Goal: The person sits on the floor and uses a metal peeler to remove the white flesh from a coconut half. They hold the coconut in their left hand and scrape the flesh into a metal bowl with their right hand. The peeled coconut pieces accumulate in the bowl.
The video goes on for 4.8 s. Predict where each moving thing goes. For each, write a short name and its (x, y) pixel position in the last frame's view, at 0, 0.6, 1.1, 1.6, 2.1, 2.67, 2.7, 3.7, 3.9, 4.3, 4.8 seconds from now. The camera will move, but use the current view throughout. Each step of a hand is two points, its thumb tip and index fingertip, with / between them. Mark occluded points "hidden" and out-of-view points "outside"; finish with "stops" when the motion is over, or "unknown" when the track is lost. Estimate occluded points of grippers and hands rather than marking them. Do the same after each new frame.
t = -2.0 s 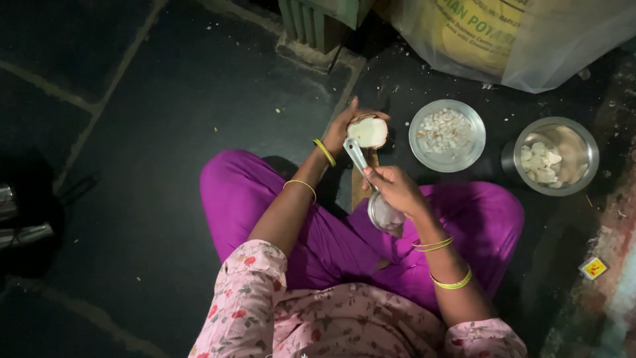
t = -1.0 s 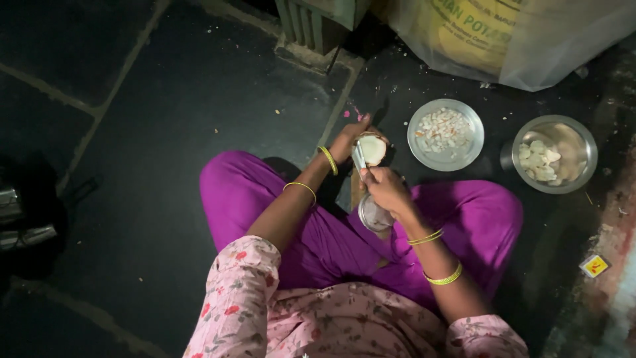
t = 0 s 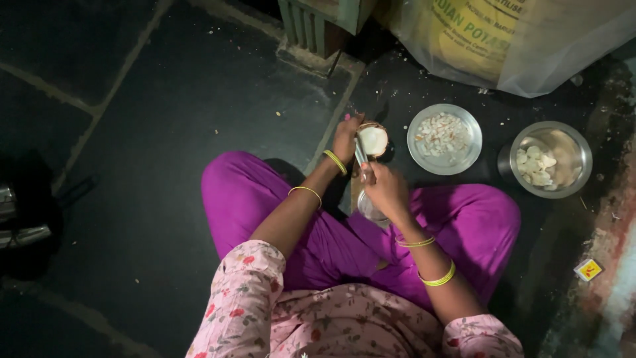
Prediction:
coconut half with white flesh: (372, 140) (363, 128) (363, 125) (359, 124) (360, 123) (362, 124) (363, 123) (365, 117) (370, 122) (378, 130) (377, 130)
metal tea strainer with flat handle: (368, 183) (371, 180) (479, 230) (498, 252) (467, 232) (455, 140) (455, 139) (393, 170) (392, 171) (391, 175) (397, 170)
left hand: (360, 116)/(370, 126) (347, 114)/(354, 110) (344, 103)/(362, 114) (340, 103)/(357, 111) (340, 103)/(359, 110) (343, 103)/(362, 112) (344, 103)/(363, 112) (343, 94)/(371, 103) (350, 95)/(378, 108) (360, 100)/(388, 116) (365, 103)/(386, 109)
right hand: (362, 166)/(365, 178) (364, 165)/(366, 178) (446, 229)/(471, 229) (468, 247)/(497, 251) (444, 228)/(461, 226) (443, 131)/(460, 130) (441, 129)/(460, 131) (385, 149)/(388, 161) (383, 149)/(388, 164) (382, 152)/(387, 168) (392, 146)/(394, 165)

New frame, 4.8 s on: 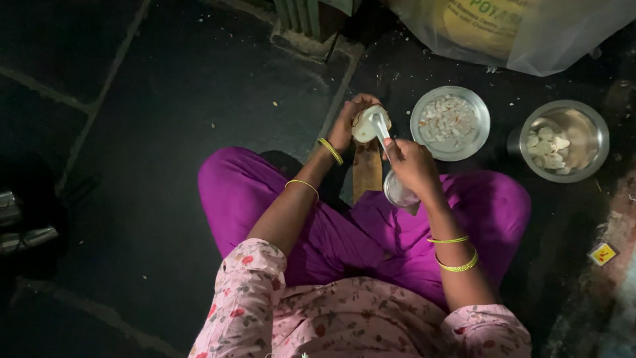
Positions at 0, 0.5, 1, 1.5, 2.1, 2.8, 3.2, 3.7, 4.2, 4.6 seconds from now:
coconut half with white flesh: (371, 123) (370, 126) (369, 126) (368, 128) (368, 138) (369, 133) (368, 130) (368, 129) (364, 126) (364, 137)
metal tea strainer with flat handle: (393, 164) (391, 165) (390, 165) (388, 168) (384, 179) (374, 177) (367, 176) (364, 176) (382, 171) (384, 176)
left hand: (357, 96)/(379, 101) (348, 97)/(382, 107) (364, 103)/(382, 108) (361, 106)/(380, 111) (366, 121)/(380, 129) (363, 115)/(378, 121) (358, 111)/(378, 114) (361, 115)/(375, 114) (353, 105)/(373, 110) (362, 115)/(378, 125)
right hand: (386, 140)/(389, 158) (384, 141)/(388, 159) (383, 142)/(388, 161) (382, 144)/(385, 161) (374, 156)/(380, 168) (368, 153)/(366, 170) (364, 152)/(360, 167) (359, 150)/(355, 168) (377, 147)/(379, 162) (379, 153)/(382, 168)

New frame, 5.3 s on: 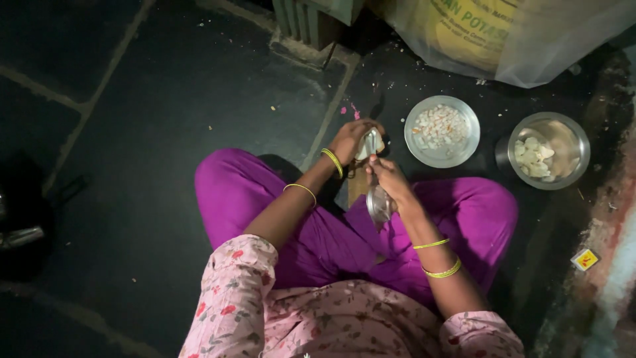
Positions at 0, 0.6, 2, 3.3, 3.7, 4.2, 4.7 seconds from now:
coconut half with white flesh: (370, 143) (372, 139) (370, 139) (375, 144) (378, 155) (379, 148) (367, 128)
metal tea strainer with flat handle: (376, 182) (383, 179) (383, 178) (398, 161) (398, 161) (397, 162) (433, 150)
left hand: (365, 124)/(379, 132) (372, 131)/(383, 128) (370, 120)/(382, 124) (375, 122)/(390, 132) (385, 132)/(397, 140) (377, 131)/(388, 134) (354, 107)/(372, 111)
right hand: (371, 157)/(368, 172) (372, 163)/(373, 168) (379, 153)/(375, 167) (382, 146)/(386, 152) (387, 151)/(395, 152) (383, 150)/(387, 155) (431, 132)/(433, 131)

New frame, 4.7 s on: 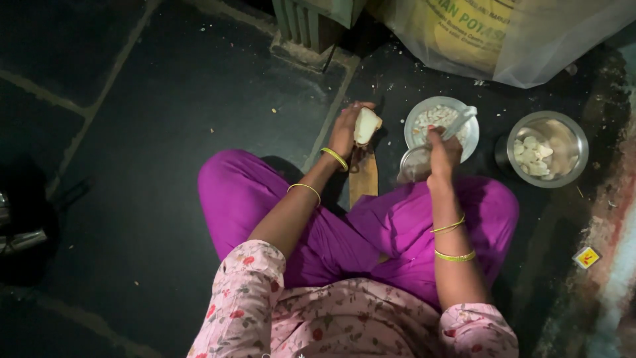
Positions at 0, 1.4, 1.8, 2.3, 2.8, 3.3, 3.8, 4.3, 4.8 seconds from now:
coconut half with white flesh: (367, 126) (372, 141) (374, 137) (373, 135) (363, 118) stops
metal tea strainer with flat handle: (433, 148) (376, 183) (372, 182) (363, 183) (437, 155) (450, 164) (448, 167) (447, 164) (429, 152)
left hand: (354, 105)/(372, 110) (376, 121)/(387, 131) (370, 125)/(384, 127) (371, 119)/(386, 121) (353, 96)/(373, 99) (354, 98)/(374, 98) (356, 99)/(374, 99) (356, 101)/(374, 99) (356, 104)/(376, 103)
right hand: (431, 130)/(433, 129) (367, 156)/(369, 178) (367, 159)/(367, 166) (361, 156)/(358, 174) (437, 133)/(430, 149) (450, 143)/(456, 155) (449, 148)/(457, 136) (444, 145)/(452, 135) (440, 131)/(424, 133)

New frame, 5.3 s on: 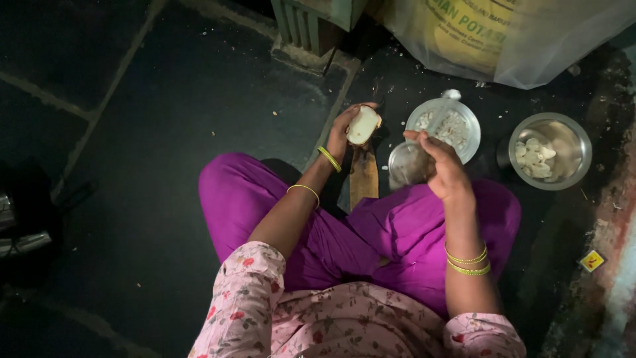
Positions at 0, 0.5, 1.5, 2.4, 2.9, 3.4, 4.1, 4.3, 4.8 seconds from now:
coconut half with white flesh: (364, 124) (367, 127) (370, 136) (370, 142) (368, 139) (367, 149) (372, 156) (371, 159) (371, 141)
metal tea strainer with flat handle: (422, 142) (377, 179) (389, 178) (389, 183) (381, 190) (379, 193) (372, 196) (371, 198) (362, 189)
left hand: (356, 107)/(375, 104) (360, 107)/(381, 110) (366, 117)/(383, 123) (370, 123)/(385, 133) (354, 104)/(387, 130) (362, 110)/(387, 146) (386, 138)/(388, 152) (380, 147)/(387, 147) (370, 123)/(384, 130)
right hand: (424, 137)/(410, 136) (370, 165)/(369, 182) (383, 159)/(383, 180) (380, 162)/(384, 183) (371, 170)/(375, 193) (368, 174)/(372, 196) (361, 170)/(364, 192) (359, 172)/(361, 190) (359, 165)/(356, 181)

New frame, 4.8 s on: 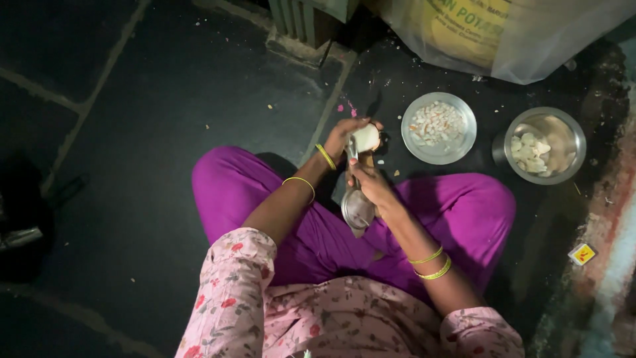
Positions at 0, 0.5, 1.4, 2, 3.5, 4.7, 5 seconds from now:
coconut half with white flesh: (365, 138) (369, 141) (356, 118) (369, 134) (361, 123) (358, 121) (364, 128)
metal tea strainer with flat handle: (356, 186) (354, 188) (368, 181) (369, 184) (423, 156) (378, 172) (372, 175)
left hand: (363, 120)/(378, 128) (367, 122)/(381, 129) (347, 95)/(370, 101) (369, 112)/(387, 124) (357, 101)/(375, 104) (341, 93)/(364, 109) (353, 97)/(378, 113)
right hand: (352, 162)/(350, 179) (353, 164)/(350, 176) (364, 158)/(361, 181) (364, 158)/(361, 174) (428, 130)/(423, 146) (375, 157)/(373, 170) (369, 160)/(371, 177)

